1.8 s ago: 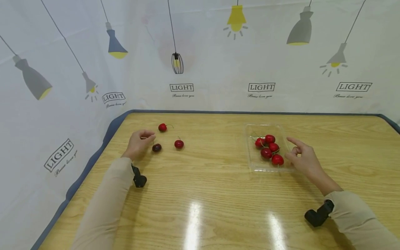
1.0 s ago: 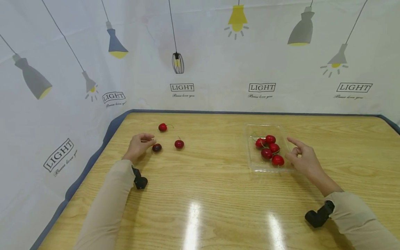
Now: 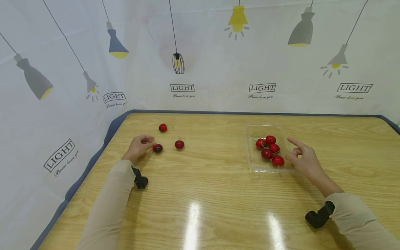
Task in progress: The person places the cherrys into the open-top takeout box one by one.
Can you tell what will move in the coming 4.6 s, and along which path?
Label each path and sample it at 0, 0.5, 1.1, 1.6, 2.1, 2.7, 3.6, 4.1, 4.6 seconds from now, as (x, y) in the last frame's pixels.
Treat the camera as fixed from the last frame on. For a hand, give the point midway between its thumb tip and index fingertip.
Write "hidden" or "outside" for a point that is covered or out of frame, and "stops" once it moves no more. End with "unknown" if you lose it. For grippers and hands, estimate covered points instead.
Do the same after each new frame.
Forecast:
red cherry with stem: (157, 149) (158, 149) (158, 149) (157, 149) (159, 148) (159, 146) (161, 143) (163, 141) (168, 137)
left hand: (158, 140) (157, 140) (155, 140) (155, 141) (154, 141) (154, 140) (156, 134) (159, 132) (164, 129)

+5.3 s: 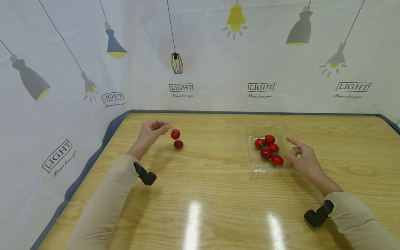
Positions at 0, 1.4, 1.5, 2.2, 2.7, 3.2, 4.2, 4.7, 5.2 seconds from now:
red cherry with stem: (176, 134) (202, 132) (205, 132) (217, 133) (223, 134) (231, 136) (248, 138) (254, 151) (260, 153)
left hand: (171, 125) (199, 121) (201, 121) (212, 123) (219, 125) (226, 126) (244, 129) (253, 140) (259, 142)

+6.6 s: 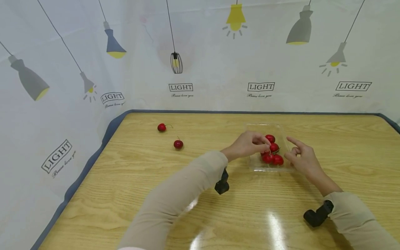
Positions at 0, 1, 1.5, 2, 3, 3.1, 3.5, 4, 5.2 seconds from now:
red cherry with stem: (267, 158) (267, 160) (266, 161) (258, 160) stops
left hand: (267, 146) (265, 147) (266, 147) (266, 145) (256, 138) (253, 140) (246, 143) (233, 143) (203, 129)

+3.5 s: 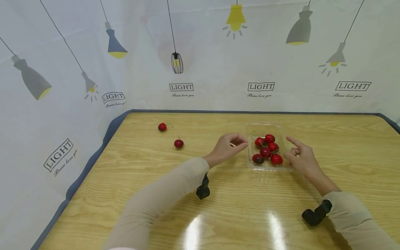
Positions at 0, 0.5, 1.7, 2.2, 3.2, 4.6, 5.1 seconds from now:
left hand: (246, 143) (233, 142) (203, 128) (190, 125) (183, 128) (183, 134) (186, 135)

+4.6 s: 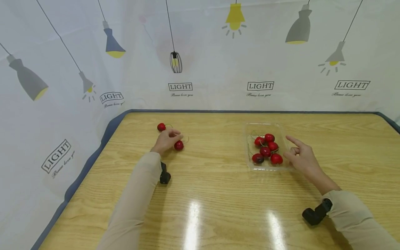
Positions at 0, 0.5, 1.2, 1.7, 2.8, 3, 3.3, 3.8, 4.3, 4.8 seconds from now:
dark red cherry with stem: (179, 145) (181, 144) (180, 142) (180, 141) (182, 141) (182, 141) (184, 143) (187, 147) (195, 146) (198, 147)
left hand: (183, 134) (185, 135) (187, 137) (190, 141) (193, 145) (193, 143) (193, 140) (194, 138) (196, 138) (199, 138)

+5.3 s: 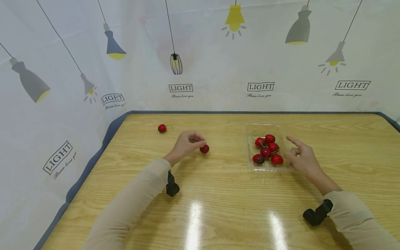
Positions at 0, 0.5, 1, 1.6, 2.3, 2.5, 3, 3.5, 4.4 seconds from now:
dark red cherry with stem: (204, 149) (210, 148) (224, 145) (235, 136) (245, 132) (246, 131) (250, 133) (255, 139) (262, 141)
left hand: (205, 141) (211, 141) (224, 138) (235, 129) (246, 124) (246, 123) (250, 126) (255, 131) (263, 133)

